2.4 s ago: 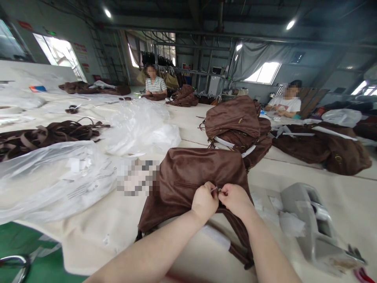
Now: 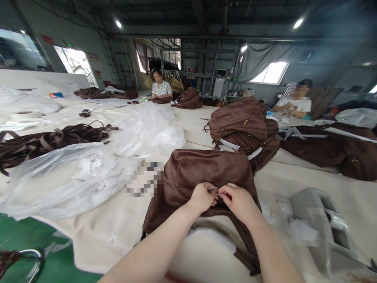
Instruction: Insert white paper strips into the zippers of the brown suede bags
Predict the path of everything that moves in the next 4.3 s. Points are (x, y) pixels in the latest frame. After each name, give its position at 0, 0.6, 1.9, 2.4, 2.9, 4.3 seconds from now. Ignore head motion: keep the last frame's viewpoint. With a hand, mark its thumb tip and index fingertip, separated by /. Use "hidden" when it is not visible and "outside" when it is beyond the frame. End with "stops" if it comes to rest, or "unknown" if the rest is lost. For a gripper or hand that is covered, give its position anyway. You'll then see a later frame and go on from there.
small white paper piece: (213, 190) (216, 191) (219, 193) stops
piece of clear tape: hidden hidden (368, 264) (370, 266) (335, 252) (224, 196)
left hand: (216, 190)/(219, 193) (215, 194)/(220, 193) (226, 197)/(220, 193) (220, 198)/(219, 199) (215, 199)/(219, 199) (215, 199)/(219, 195)
right hand: (223, 195)/(220, 197) (224, 192)/(221, 193) outside/(376, 268) outside (319, 246)/(316, 244) (226, 196)/(225, 199)

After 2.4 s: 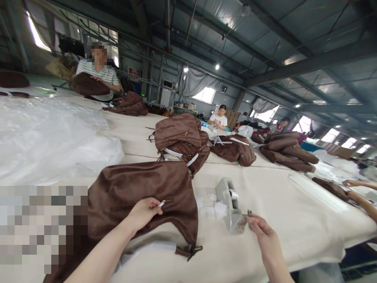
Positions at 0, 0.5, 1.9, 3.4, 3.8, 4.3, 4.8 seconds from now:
small white paper piece: (161, 204) (159, 205) (161, 207) (164, 204) (163, 205) (161, 205) (164, 212)
piece of clear tape: (244, 215) (231, 216) (164, 206) hidden hidden hidden hidden
left hand: (161, 209)/(160, 210) (157, 211)/(161, 210) (157, 211)/(161, 207) (161, 210)/(164, 206) (162, 207)/(162, 210) (159, 208)/(166, 205) (159, 203)/(163, 202)
right hand: (249, 222)/(247, 222) (224, 216)/(224, 216) (166, 205)/(166, 208) (166, 203)/(167, 207) (165, 203)/(169, 209) (164, 208)/(164, 209) (166, 211)/(165, 213)

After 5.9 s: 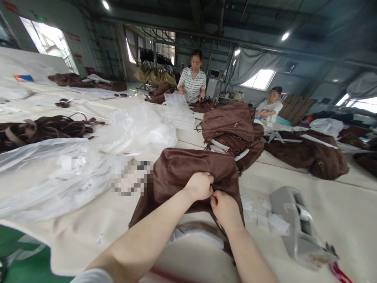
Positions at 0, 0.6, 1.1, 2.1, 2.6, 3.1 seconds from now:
brown suede bag: (191, 179) (191, 179) (191, 179) (191, 179) (191, 181) (201, 183)
left hand: (210, 187)/(212, 186) (212, 191)/(210, 188) (212, 186)/(215, 178) (204, 164)/(207, 169) (205, 164)/(207, 170) (189, 173)/(187, 175)
right hand: (214, 196)/(213, 199) (217, 191)/(219, 196) (218, 191)/(218, 194) (213, 189)/(210, 192) (224, 190)/(223, 193) (227, 197)/(226, 199)

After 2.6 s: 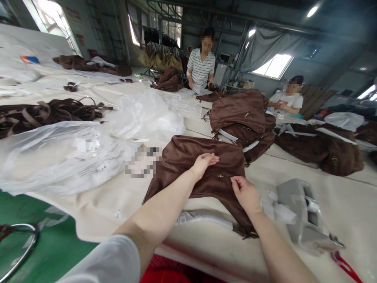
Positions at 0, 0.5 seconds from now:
brown suede bag: (200, 169) (210, 171)
left hand: (216, 153)/(217, 159) (200, 161)/(197, 162)

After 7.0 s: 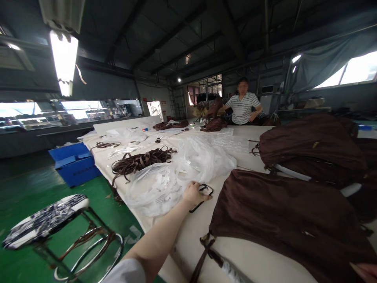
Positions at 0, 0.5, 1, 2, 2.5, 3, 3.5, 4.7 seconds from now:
brown suede bag: (286, 216) (286, 216) (286, 216) (272, 218) (269, 217) (267, 217) (270, 216) (290, 222)
long white paper sleeve: hidden hidden (158, 237) outside outside outside outside outside
left hand: (210, 197)/(201, 186) (211, 197)/(200, 188) (170, 219)/(179, 223) (167, 276)/outside outside outside outside (196, 259)/(190, 282)

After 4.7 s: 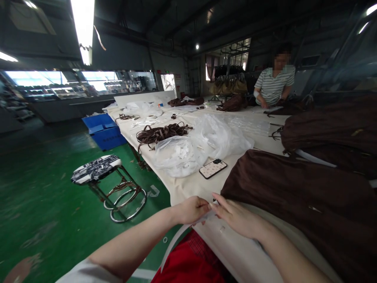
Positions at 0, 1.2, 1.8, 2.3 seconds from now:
long white paper sleeve: (181, 232) (184, 209) (187, 204) (190, 215)
left hand: (214, 206)/(207, 219) (221, 205)/(212, 212) (219, 196)/(211, 201) (224, 199)/(217, 203)
right hand: (215, 203)/(214, 194) (220, 202)/(218, 205) (231, 200)/(228, 193) (232, 199)/(232, 200)

